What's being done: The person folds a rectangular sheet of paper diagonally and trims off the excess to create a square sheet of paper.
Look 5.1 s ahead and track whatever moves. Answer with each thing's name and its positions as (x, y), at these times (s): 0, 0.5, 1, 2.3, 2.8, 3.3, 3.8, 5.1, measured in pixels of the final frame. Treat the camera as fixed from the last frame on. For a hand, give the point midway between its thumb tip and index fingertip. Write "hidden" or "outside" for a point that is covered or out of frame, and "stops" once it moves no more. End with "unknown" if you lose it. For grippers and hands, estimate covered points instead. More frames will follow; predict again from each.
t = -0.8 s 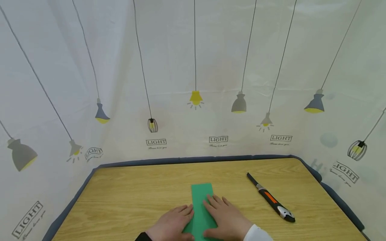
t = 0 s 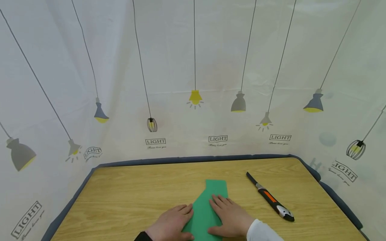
narrow green paper strip: (218, 206) (233, 208) (236, 208) stops
large green paper sheet with diagonal fold: (200, 220) (200, 220) (200, 220) (202, 214) (202, 209) (200, 207) (193, 205) (190, 212)
left hand: (196, 220) (196, 220) (196, 218) (198, 202) (191, 194) (182, 192) (168, 186) (168, 195)
right hand: (207, 210) (222, 211) (223, 208) (210, 196) (209, 183) (211, 187) (214, 194) (214, 206)

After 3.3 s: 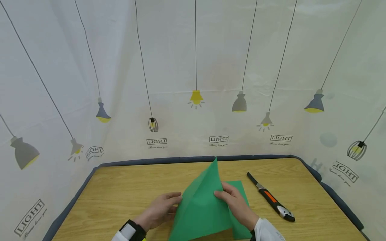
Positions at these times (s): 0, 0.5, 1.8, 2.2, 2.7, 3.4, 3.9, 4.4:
large green paper sheet with diagonal fold: (201, 206) (193, 204) (191, 212) stops
left hand: (183, 192) (169, 186) (168, 194) (168, 194) (168, 194) (187, 201) (191, 218) (189, 219)
right hand: (212, 187) (215, 194) (215, 206) (214, 204) (204, 199) (205, 199) (205, 199) (196, 205)

